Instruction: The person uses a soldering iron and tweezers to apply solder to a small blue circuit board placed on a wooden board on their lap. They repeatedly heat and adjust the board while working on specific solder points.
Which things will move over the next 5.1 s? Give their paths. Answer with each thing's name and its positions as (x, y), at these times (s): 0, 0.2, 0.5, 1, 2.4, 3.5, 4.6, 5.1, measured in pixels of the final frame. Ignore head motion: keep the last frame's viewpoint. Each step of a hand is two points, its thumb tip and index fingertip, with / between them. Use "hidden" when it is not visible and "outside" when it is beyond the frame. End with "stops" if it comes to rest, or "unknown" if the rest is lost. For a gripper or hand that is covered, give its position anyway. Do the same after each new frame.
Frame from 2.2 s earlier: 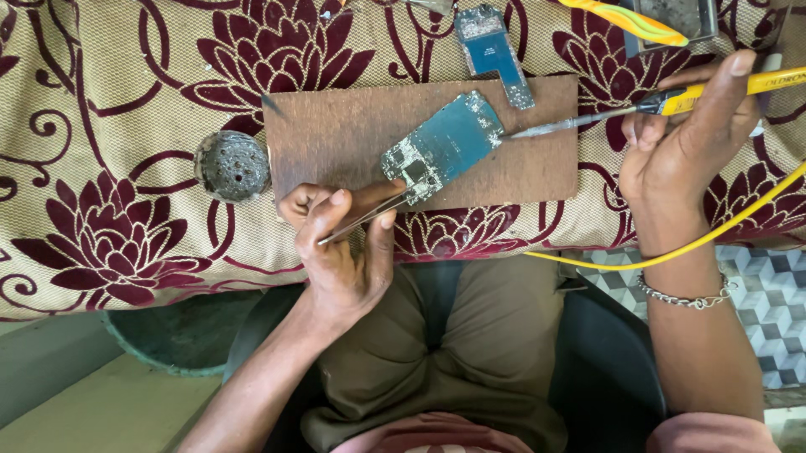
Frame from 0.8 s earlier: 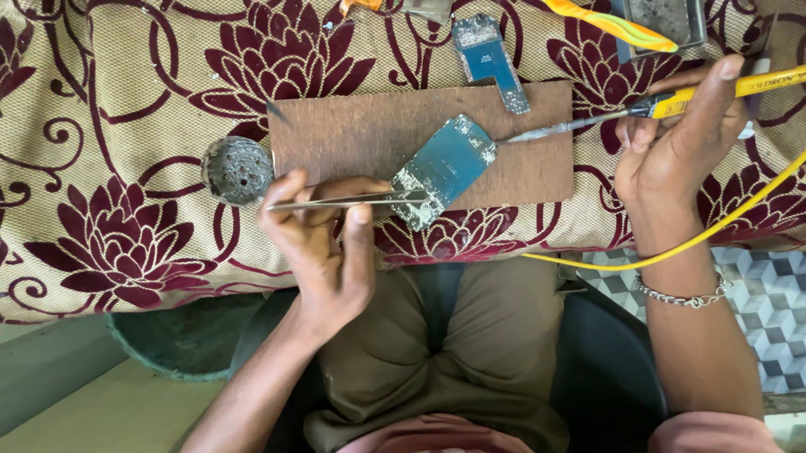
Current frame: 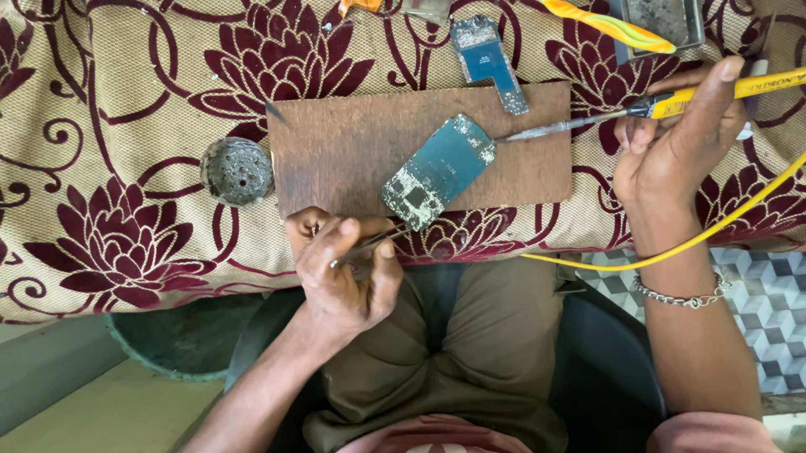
rectangular blue circuit board: (440, 171) (436, 168) (437, 173) (446, 169) (454, 173) (457, 171) (393, 167) (408, 154)
yellow soldering iron: (657, 106) (658, 108) (659, 114) (661, 111) (663, 108) (678, 95) (645, 100) (641, 101)
metal tweezers: (370, 244) (353, 236) (326, 218) (300, 198) (346, 224) (424, 230) (418, 264) (408, 253)
left hand: (383, 236)/(341, 226) (370, 232)/(322, 215) (342, 218)/(275, 185) (302, 201)/(240, 172) (361, 234)/(325, 203) (391, 223)/(412, 190) (432, 235)/(422, 205) (395, 221)/(410, 191)
right hand: (736, 79)/(667, 117) (735, 78)/(668, 117) (737, 75)/(672, 118) (748, 83)/(669, 119) (745, 85)/(671, 119) (781, 91)/(689, 97) (745, 83)/(656, 95) (742, 85)/(653, 96)

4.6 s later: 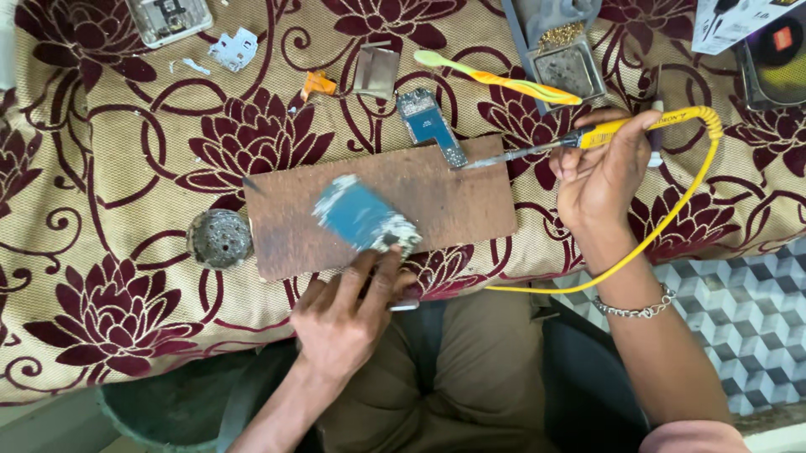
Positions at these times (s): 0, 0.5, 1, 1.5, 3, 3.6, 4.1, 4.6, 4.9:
rectangular blue circuit board: (365, 219) (379, 205) (387, 212) (372, 213) stops
yellow soldering iron: (583, 137) (580, 139) (578, 139) (577, 137) (568, 138) stops
metal tweezers: (398, 306) (389, 296) (397, 304) (389, 294) (366, 367) (339, 356) (333, 312) (289, 302) (266, 262)
left hand: (409, 277)/(396, 250) (374, 267)/(383, 238) (409, 279)/(387, 248) (392, 267)/(374, 255) (364, 318)/(375, 309) (337, 305)/(334, 330) (354, 301)/(342, 307) (312, 275)/(298, 272) (287, 254)/(261, 250)
right hand: (660, 117)/(592, 132) (658, 118)/(590, 133) (655, 118)/(589, 132) (653, 116)/(588, 132) (641, 117)/(578, 127) (625, 121)/(568, 131) (625, 122)/(567, 130) (626, 123)/(567, 130) (636, 120)/(573, 129)

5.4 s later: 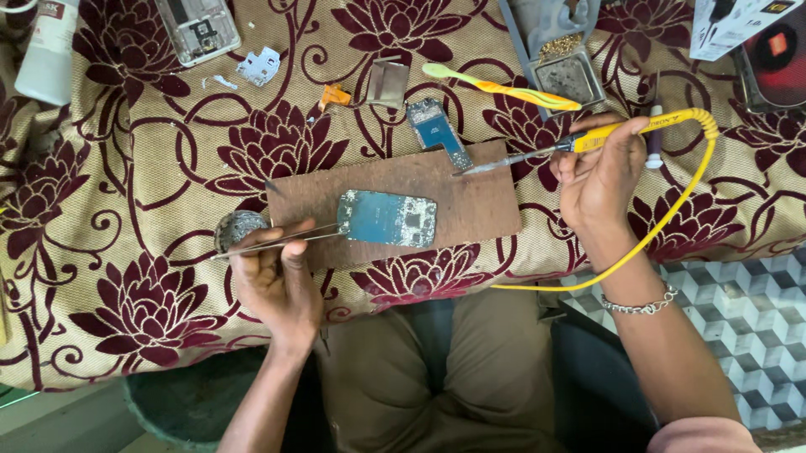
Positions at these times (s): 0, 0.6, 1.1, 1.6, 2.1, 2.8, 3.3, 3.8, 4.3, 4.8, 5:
rectangular blue circuit board: (387, 219) (388, 219) (386, 219) (388, 222) (390, 223) (390, 223) (390, 223) (390, 223) (390, 223) (407, 233) (408, 233)
yellow soldering iron: (574, 143) (573, 144) (567, 146) (564, 146) (567, 147) (571, 145) (551, 168) (552, 171) (546, 172) (558, 176) (561, 176)
metal tweezers: (280, 243) (276, 243) (277, 249) (282, 253) (287, 255) (291, 339) (304, 251) (309, 254) (286, 251) (292, 259) (287, 266)
left hand: (297, 239)/(277, 234) (297, 238)/(279, 239) (297, 242)/(278, 240) (296, 249)/(281, 244) (303, 252)/(284, 243) (349, 293)/(344, 278) (325, 247)/(315, 236) (323, 252)/(318, 241) (299, 247)/(293, 238) (306, 261)/(298, 246) (290, 267)/(286, 252)
right hand: (647, 123)/(586, 139) (641, 124)/(583, 135) (633, 127)/(575, 137) (629, 128)/(572, 137) (632, 127)/(573, 136) (638, 132)/(586, 130) (620, 148)/(561, 156) (616, 146)/(563, 162) (609, 146)/(559, 163) (622, 150)/(570, 167) (628, 150)/(575, 166)

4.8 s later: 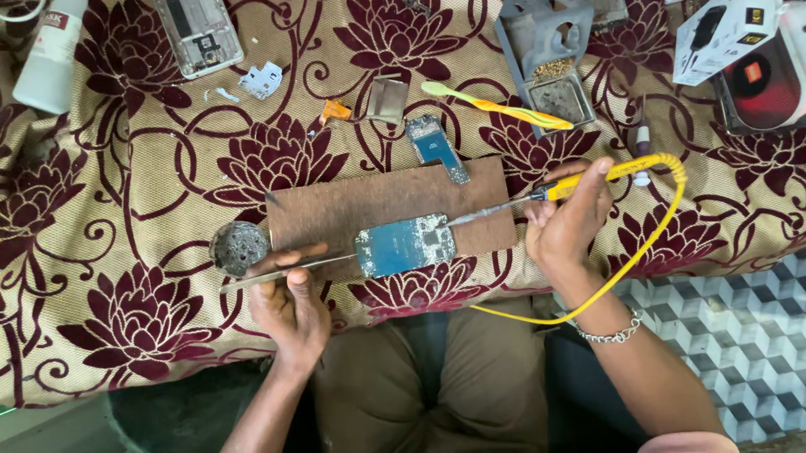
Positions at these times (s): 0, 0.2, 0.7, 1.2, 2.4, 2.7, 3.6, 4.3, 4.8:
metal tweezers: (287, 271) (282, 278) (311, 277) (306, 267) (318, 275) (314, 279) (319, 281) stops
left hand: (302, 272)/(293, 258) (286, 279)/(281, 263) (331, 279)/(322, 265) (325, 264)/(321, 257) (331, 272)/(318, 263) (332, 276)/(318, 266) (339, 277)/(324, 266) stops
right hand: (611, 167)/(561, 182) (617, 167)/(567, 182) (623, 165)/(571, 182) (623, 166)/(571, 183) (628, 161)/(573, 177) (632, 161)/(578, 176) (616, 160)/(568, 172) (610, 154)/(566, 172) (594, 155)/(553, 177)

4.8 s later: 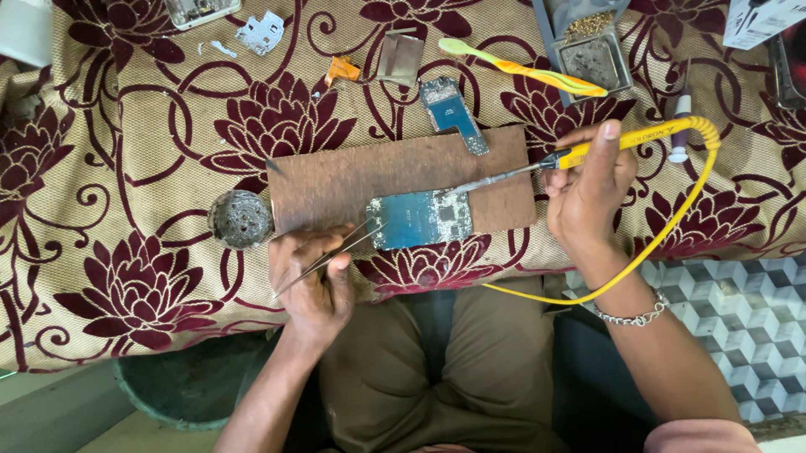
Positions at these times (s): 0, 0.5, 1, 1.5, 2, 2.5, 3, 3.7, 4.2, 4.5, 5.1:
yellow soldering iron: (560, 159) (579, 158) (577, 157) (573, 157) (577, 158) stops
metal tweezers: (327, 257) (331, 256) (332, 256) (333, 257) (333, 258) (334, 258) (334, 258) (344, 265) stops
left hand: (349, 252)/(334, 241) (352, 251)/(335, 240) (352, 251)/(335, 240) (353, 252)/(334, 241) (352, 252)/(335, 241) (353, 252)/(336, 241) (352, 252)/(337, 242) (371, 251)/(349, 245) stops
right hand: (622, 128)/(575, 151) (651, 129)/(596, 148) (645, 129)/(592, 147) (642, 128)/(590, 148) (649, 131)/(594, 149) (652, 132)/(596, 146) (650, 133)/(595, 147) stops

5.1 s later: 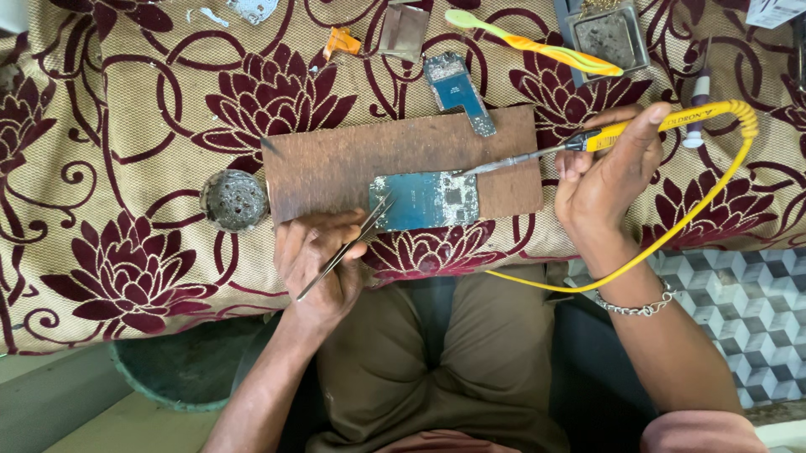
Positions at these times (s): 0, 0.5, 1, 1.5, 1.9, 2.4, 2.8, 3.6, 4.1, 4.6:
yellow soldering iron: (588, 141) (589, 141) (589, 140) (585, 139) (603, 141) (603, 142) (603, 140) (608, 134) (595, 141) (592, 140)
right hand: (669, 117)/(604, 137) (669, 116)/(606, 135) (672, 116)/(605, 135) (668, 112)/(601, 132) (688, 115)/(615, 135) (686, 113)/(613, 138) (684, 112)/(614, 136) (690, 105)/(621, 127) (675, 107)/(609, 137) (666, 103)/(605, 136)

